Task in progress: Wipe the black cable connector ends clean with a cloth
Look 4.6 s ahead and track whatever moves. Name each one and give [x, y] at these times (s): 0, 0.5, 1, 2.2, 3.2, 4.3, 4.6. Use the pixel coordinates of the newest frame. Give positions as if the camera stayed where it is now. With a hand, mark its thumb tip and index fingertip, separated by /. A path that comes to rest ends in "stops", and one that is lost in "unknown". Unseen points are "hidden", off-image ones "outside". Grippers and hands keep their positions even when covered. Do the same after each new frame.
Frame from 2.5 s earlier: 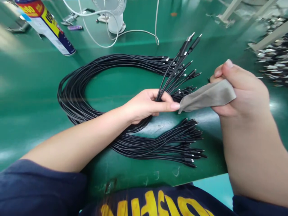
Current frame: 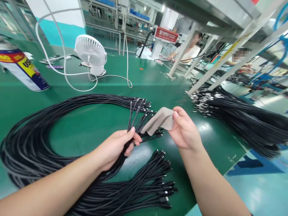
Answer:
grey cleaning cloth: [159, 120] [168, 118] [164, 122] [168, 125] [177, 118] [160, 131] [162, 133]
bundle of black cables: [134, 130] [142, 133] [144, 137] [142, 130] [143, 131] [141, 131] [140, 131]
left hand: [139, 128]/[139, 142] [148, 142]/[144, 156] [150, 150]/[146, 165] [145, 137]/[144, 147] [146, 137]/[141, 150] [147, 138]/[145, 138] [146, 139]/[144, 142]
right hand: [172, 113]/[173, 110] [177, 119]/[184, 118] [169, 120]/[170, 110] [172, 115]/[170, 120] [179, 107]/[176, 114] [154, 132]/[153, 131] [157, 129]/[154, 131]

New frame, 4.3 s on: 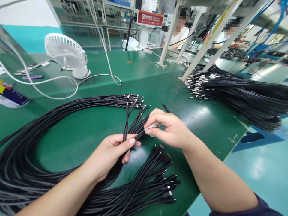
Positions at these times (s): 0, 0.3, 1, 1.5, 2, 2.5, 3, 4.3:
left hand: [139, 138]/[140, 138] [139, 139]/[139, 142] [140, 140]/[139, 149] [141, 141]/[140, 150] [139, 140]/[139, 151] [139, 141]/[138, 147] [139, 141]/[137, 146] [140, 144]/[132, 150]
right hand: [146, 130]/[146, 129] [149, 127]/[147, 129] [150, 126]/[151, 127] [149, 127]/[153, 125] [152, 114]/[153, 122] [152, 119]/[154, 122] [153, 115]/[151, 122] [149, 128]/[152, 126]

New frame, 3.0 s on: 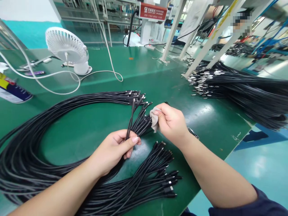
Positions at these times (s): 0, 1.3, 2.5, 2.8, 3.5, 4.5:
grey cleaning cloth: [154, 120] [155, 129] [155, 126] [157, 129] [150, 127] [153, 128]
left hand: [141, 137]/[139, 142] [142, 139]/[134, 146] [140, 133]/[138, 145] [140, 134]/[138, 148] [141, 133]/[139, 147] [142, 135]/[142, 142]
right hand: [155, 111]/[154, 118] [152, 124]/[155, 122] [150, 121]/[149, 122] [152, 114]/[150, 121] [147, 121]/[148, 121] [149, 119]/[149, 118]

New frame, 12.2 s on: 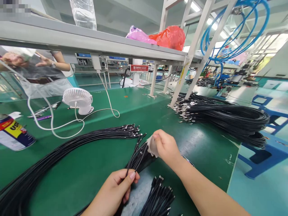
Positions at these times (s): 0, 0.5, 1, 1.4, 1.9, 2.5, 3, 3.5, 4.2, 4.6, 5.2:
grey cleaning cloth: [153, 146] [153, 171] [150, 165] [154, 159] [155, 155] [153, 150] [153, 150] [152, 149] [155, 151] [159, 143] [151, 159]
bundle of black cables: [136, 163] [135, 164] [137, 164] [137, 164] [137, 163] [137, 163] [137, 164] [138, 165] [138, 164] [136, 161] [129, 161]
left hand: [139, 169]/[139, 183] [140, 171]/[142, 182] [143, 176]/[143, 179] [139, 171]/[143, 178] [140, 171]/[143, 182] [139, 170]/[144, 176] [139, 171]/[144, 177] [142, 176]/[145, 174] [141, 174]/[143, 181] [137, 168]/[135, 177] [132, 163]/[132, 170]
right hand: [153, 134]/[153, 141] [144, 157]/[136, 159] [147, 151]/[148, 159] [147, 156]/[146, 156] [145, 151]/[146, 152] [146, 147]/[146, 146] [146, 140]/[147, 143] [149, 140]/[149, 145] [153, 135]/[152, 141] [158, 128]/[158, 135] [144, 152]/[145, 155]

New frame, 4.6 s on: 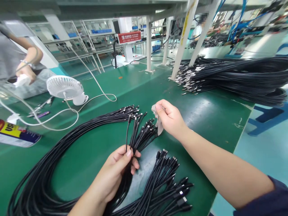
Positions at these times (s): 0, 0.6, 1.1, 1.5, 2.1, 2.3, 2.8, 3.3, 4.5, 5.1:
grey cleaning cloth: [158, 120] [152, 137] hidden hidden hidden hidden [163, 139] [163, 126] stops
bundle of black cables: [136, 140] [130, 142] [135, 141] [135, 142] [136, 142] [136, 142] [136, 143] [133, 151] [128, 156] [129, 154]
left hand: [137, 149]/[137, 156] [131, 144]/[133, 150] [141, 148]/[140, 152] [140, 152]/[141, 149] [141, 151]/[141, 149] [141, 152]/[141, 150] [140, 153]/[140, 149] [154, 184]/[158, 161] [114, 178]/[123, 170] [120, 170]/[122, 169]
right hand: [155, 104]/[156, 112] [143, 132]/[145, 134] [131, 146]/[129, 149] [131, 146]/[127, 147] [132, 147]/[130, 150] [132, 147]/[131, 152] [149, 140]/[144, 136] [151, 113]/[149, 112] stops

